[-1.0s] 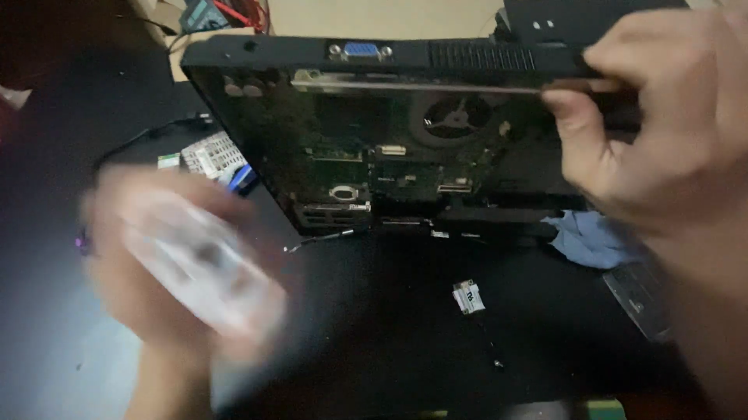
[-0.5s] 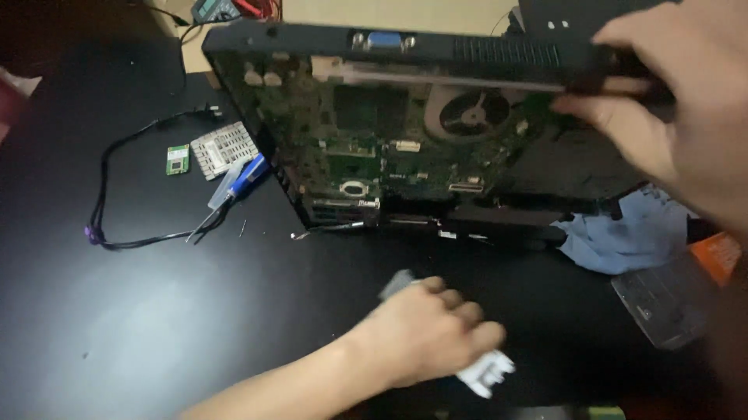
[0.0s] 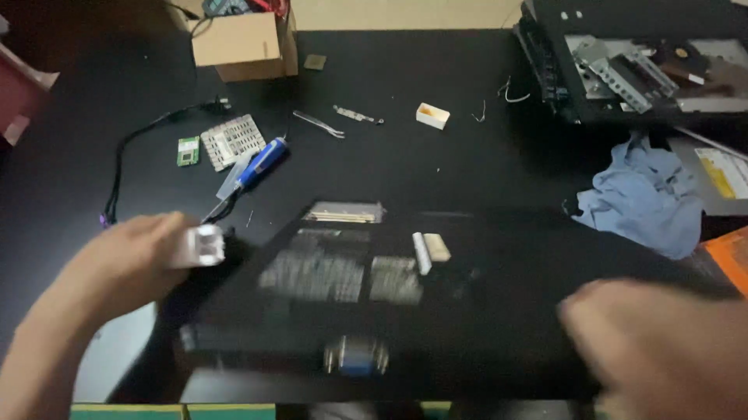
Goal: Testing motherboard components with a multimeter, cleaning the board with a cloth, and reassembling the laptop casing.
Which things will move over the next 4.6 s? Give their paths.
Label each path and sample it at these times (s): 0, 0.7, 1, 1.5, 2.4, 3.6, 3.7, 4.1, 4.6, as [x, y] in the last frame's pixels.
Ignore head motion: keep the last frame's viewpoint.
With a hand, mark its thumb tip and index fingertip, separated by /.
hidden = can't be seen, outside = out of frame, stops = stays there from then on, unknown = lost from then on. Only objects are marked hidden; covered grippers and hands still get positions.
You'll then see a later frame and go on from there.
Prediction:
black Dell laptop base: [427, 297] [430, 296] [430, 288] [430, 288] [430, 288] [430, 288] [431, 287] [444, 288] [443, 277]
white screwdriver kit case: [196, 247] [369, 230] [458, 271] [527, 365] [260, 159] [236, 191] [233, 193] [231, 205] [230, 225]
small modem card with cable: [300, 272] [154, 264] stops
left hand: [180, 273]/[186, 240] [381, 250]/[381, 221] [444, 296]/[437, 256] [494, 360]/[499, 319] [245, 180]/[235, 166] [320, 204]/[298, 180] [321, 199]/[297, 178] [319, 196]/[300, 185] [210, 186]/[214, 187]
right hand: [539, 383]/[537, 304] outside/[448, 320] [454, 240]/[448, 203] [434, 173]/[434, 163] [440, 146]/[435, 135] [433, 164]/[438, 161] [428, 168]/[446, 163] [417, 191]/[439, 193] [426, 183]/[452, 198]

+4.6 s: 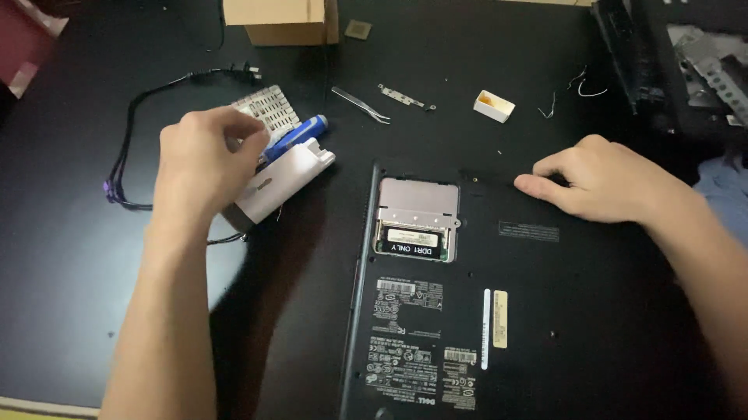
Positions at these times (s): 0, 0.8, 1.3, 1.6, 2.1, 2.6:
blue-handled screwdriver: [289, 140] [293, 146] [296, 39] [363, 125] [336, 169] [306, 146]
metal tweezers: [361, 105] [361, 105] [361, 105] [361, 105] [382, 79] [491, 81]
left hand: [265, 133]/[267, 134] [273, 164]/[272, 150] [313, 84]/[331, 55] [397, 151]/[385, 131] [381, 188]/[392, 187] [361, 157]/[368, 179]
right hand: [520, 182]/[545, 206] [512, 182]/[531, 205] [515, 176]/[552, 189] [486, 148]/[522, 144] [386, 94]/[394, 76] [477, 100]/[474, 95]

